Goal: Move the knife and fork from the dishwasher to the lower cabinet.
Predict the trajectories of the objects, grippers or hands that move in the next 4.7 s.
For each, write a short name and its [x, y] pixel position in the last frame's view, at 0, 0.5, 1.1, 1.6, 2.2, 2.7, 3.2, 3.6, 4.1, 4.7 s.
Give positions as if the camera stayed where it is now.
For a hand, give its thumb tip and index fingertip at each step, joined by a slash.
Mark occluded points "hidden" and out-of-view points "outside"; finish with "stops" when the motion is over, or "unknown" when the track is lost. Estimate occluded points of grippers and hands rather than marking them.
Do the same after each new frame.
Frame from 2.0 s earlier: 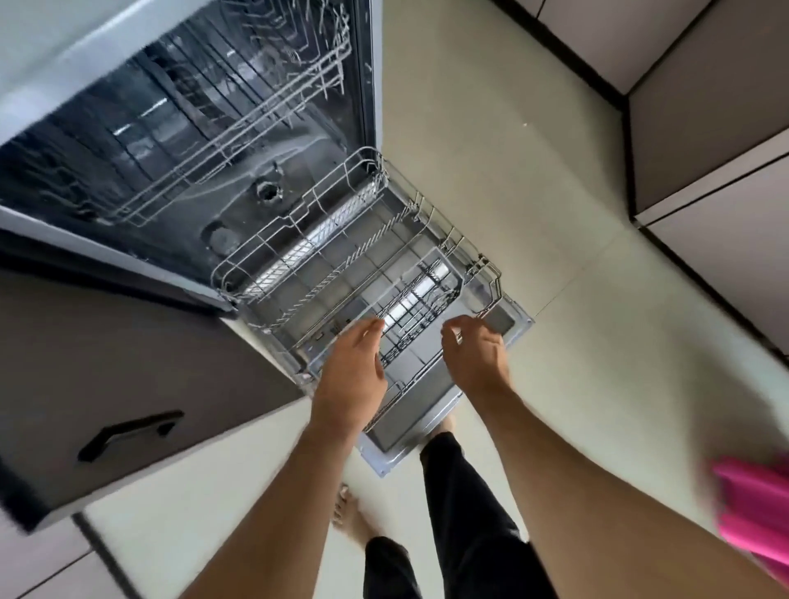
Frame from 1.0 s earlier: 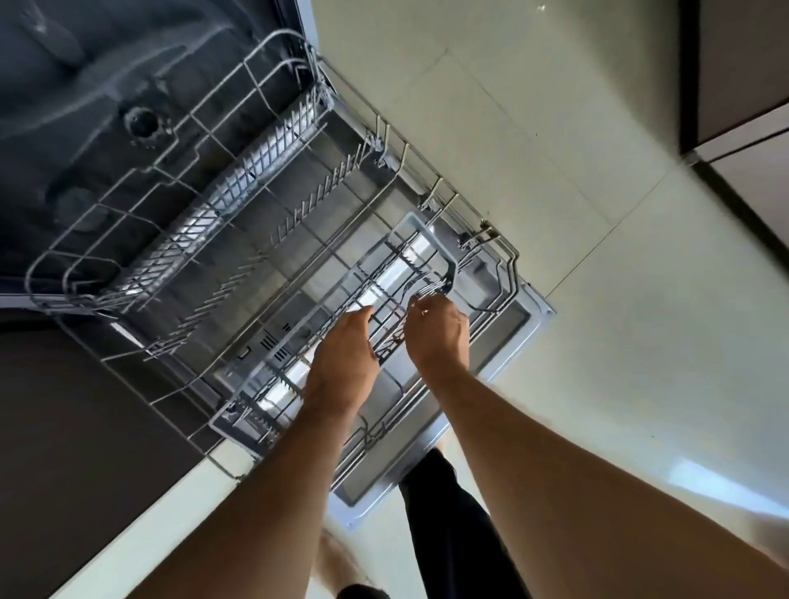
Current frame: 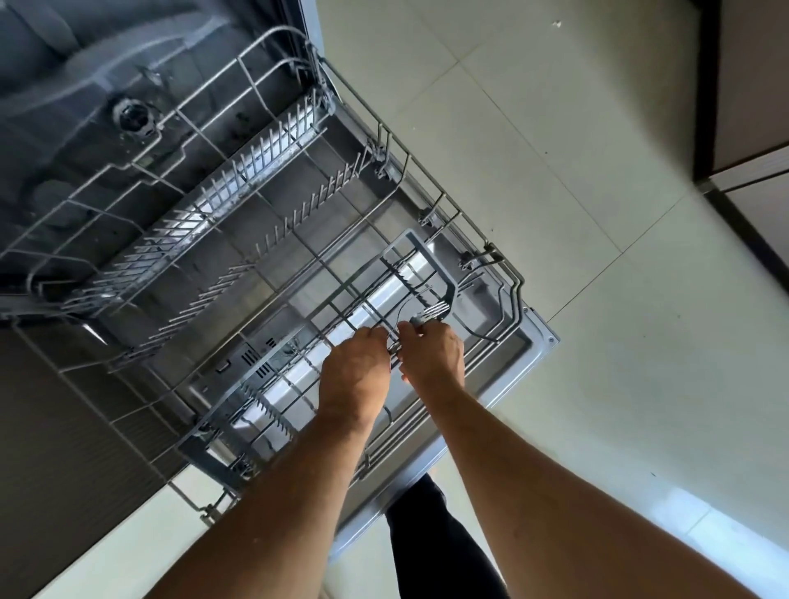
steel fork: hidden [335, 368] hidden hidden hidden hidden hidden hidden outside outside
steel fork: [417, 324] [374, 399] hidden hidden hidden hidden hidden hidden outside outside
left hand: [379, 344]/[381, 337] [332, 396]/[338, 384] unknown
right hand: [406, 317]/[404, 337] [393, 331]/[382, 357] unknown

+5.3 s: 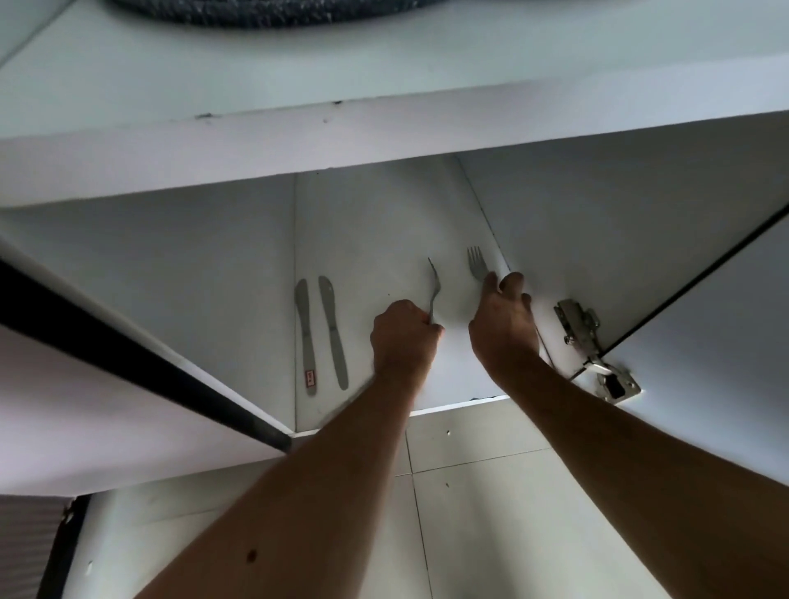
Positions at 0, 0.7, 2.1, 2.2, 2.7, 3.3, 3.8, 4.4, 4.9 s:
steel fork: [433, 309] [447, 303] [475, 306] [474, 306] [478, 298] [494, 291] stops
left hand: [439, 328]/[432, 335] [449, 305]/[438, 315] [441, 336]/[416, 343] [441, 337]/[415, 343] [445, 337]/[418, 344] [423, 315]/[412, 297] [398, 369]/[369, 325] unknown
right hand: [495, 312]/[497, 276] [467, 293]/[476, 328] [468, 314]/[484, 314] [467, 311]/[482, 315] [471, 306]/[484, 309] [450, 306]/[464, 285] [434, 367]/[477, 298] unknown

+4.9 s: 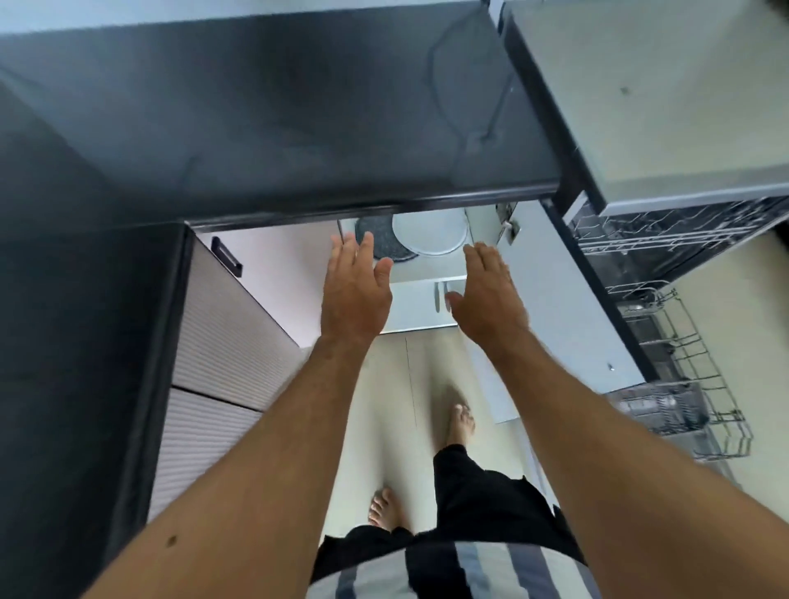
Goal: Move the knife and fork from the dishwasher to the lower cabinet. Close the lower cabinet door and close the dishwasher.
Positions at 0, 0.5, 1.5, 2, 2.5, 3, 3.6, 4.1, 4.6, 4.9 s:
pink cabinet door with black handle: [561, 309] [561, 309] [492, 316] [448, 289] [448, 275] [450, 267] [427, 272] stops
left hand: [382, 257]/[362, 234] [439, 246]/[416, 210] [479, 361]/[448, 334] [358, 359]/[347, 329] [305, 302]/[309, 274] [295, 286]/[300, 256] [309, 288]/[316, 256] [375, 310]/[364, 274] [489, 378]/[481, 337] [556, 460]/[559, 413]
right hand: [452, 293]/[473, 245] [544, 283]/[545, 228] [565, 324]/[544, 310] [417, 321]/[432, 267] [377, 271]/[389, 234] [354, 248]/[369, 215] [369, 235]/[358, 236] [467, 315]/[443, 280] [587, 374]/[562, 333] [680, 468]/[648, 403]

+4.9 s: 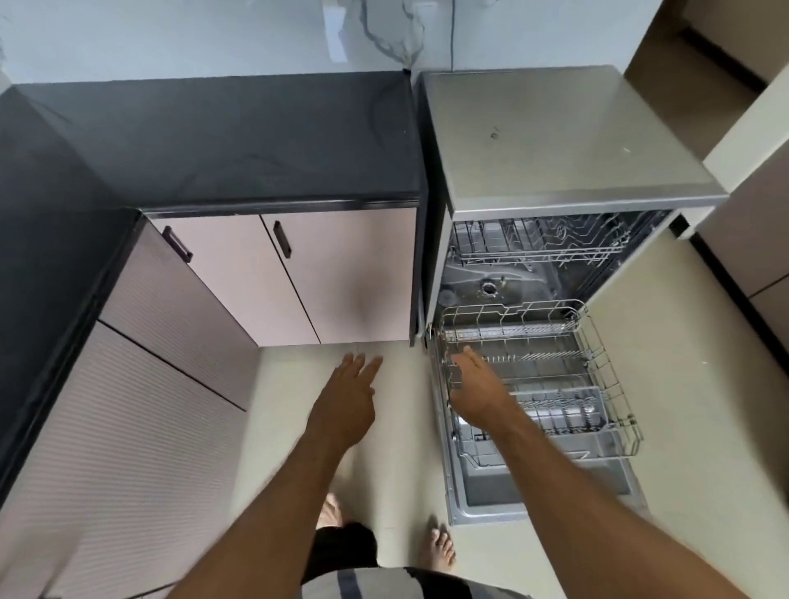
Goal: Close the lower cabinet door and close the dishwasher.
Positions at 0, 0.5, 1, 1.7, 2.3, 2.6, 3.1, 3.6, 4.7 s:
wire dishwasher rack with cutlery tray: [533, 379] [533, 379] [533, 379] [533, 379] [524, 370] [518, 341] [510, 305] [506, 283] [516, 280]
left hand: [366, 382]/[374, 347] [393, 433]/[397, 394] [458, 447]/[466, 418] [532, 442]/[536, 430] [541, 444]/[535, 431] [530, 395]/[535, 396] [513, 345]/[517, 346] [503, 303]/[506, 302] [505, 315]/[500, 314]
right hand: [466, 397]/[455, 351] [525, 462]/[515, 406] [584, 466]/[561, 426] [565, 462]/[557, 461] [555, 437]/[548, 435] [545, 399]/[539, 400] [536, 353]/[531, 346] [526, 301]/[520, 301] [523, 324]/[524, 307]

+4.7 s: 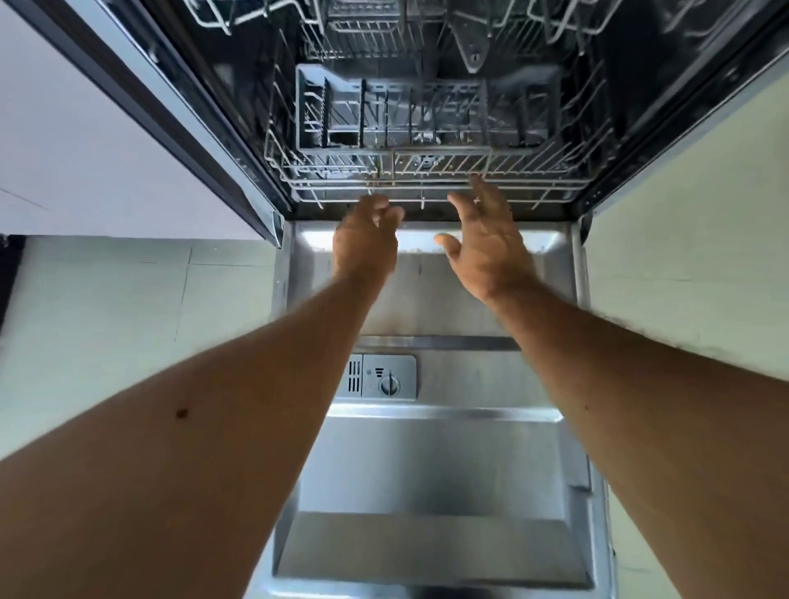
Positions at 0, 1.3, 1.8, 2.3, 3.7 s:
stainless steel dishwasher door: [434, 401] [434, 401] [434, 411] [444, 426] [518, 205]
left hand: [394, 208]/[390, 203] outside outside outside unknown
right hand: [440, 234]/[455, 190] outside outside/[438, 597] outside unknown

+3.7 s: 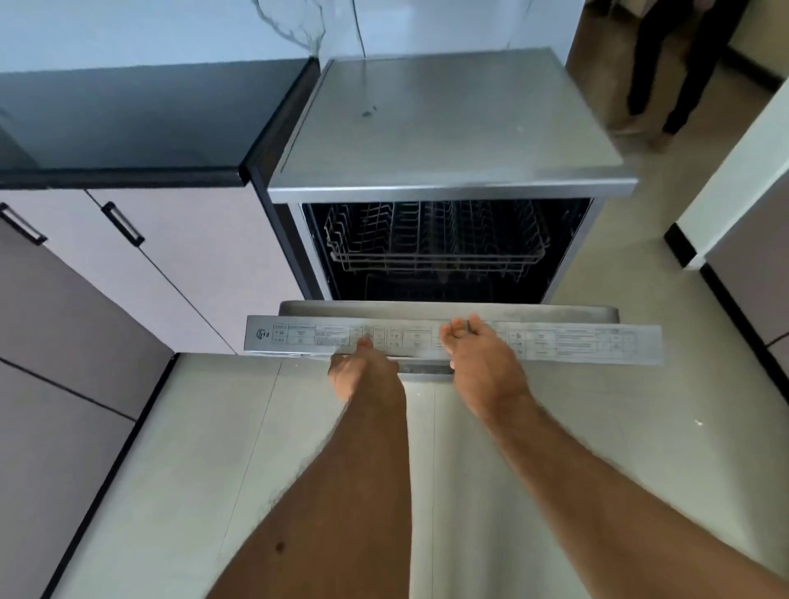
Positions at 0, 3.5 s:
stainless steel dishwasher door: [450, 331] [447, 265]
left hand: [366, 339]/[369, 348] [365, 212]/[373, 195]
right hand: [466, 349]/[448, 309] [504, 209]/[507, 211]

